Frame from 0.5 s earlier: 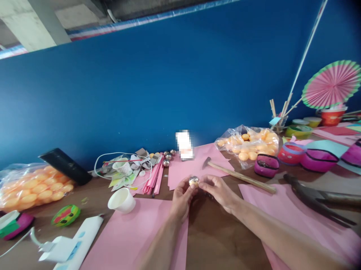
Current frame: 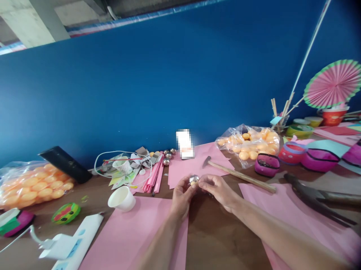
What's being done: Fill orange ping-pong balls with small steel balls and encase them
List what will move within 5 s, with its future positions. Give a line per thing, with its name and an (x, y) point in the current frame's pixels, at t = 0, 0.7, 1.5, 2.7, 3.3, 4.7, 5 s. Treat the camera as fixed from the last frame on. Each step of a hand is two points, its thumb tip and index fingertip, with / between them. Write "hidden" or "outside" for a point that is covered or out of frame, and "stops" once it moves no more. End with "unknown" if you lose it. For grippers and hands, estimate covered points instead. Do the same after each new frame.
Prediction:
left hand: (195, 185)/(191, 174) (196, 185)/(193, 174) (196, 185)/(192, 174) (194, 183)/(195, 177) (194, 183)/(195, 178) (189, 180)/(190, 176) (189, 180)/(191, 178)
right hand: (199, 183)/(199, 186) (200, 184)/(200, 185) (200, 183)/(197, 178) (198, 185)/(198, 181) (198, 183)/(198, 180) (206, 176)/(202, 175) (211, 187)/(211, 188)

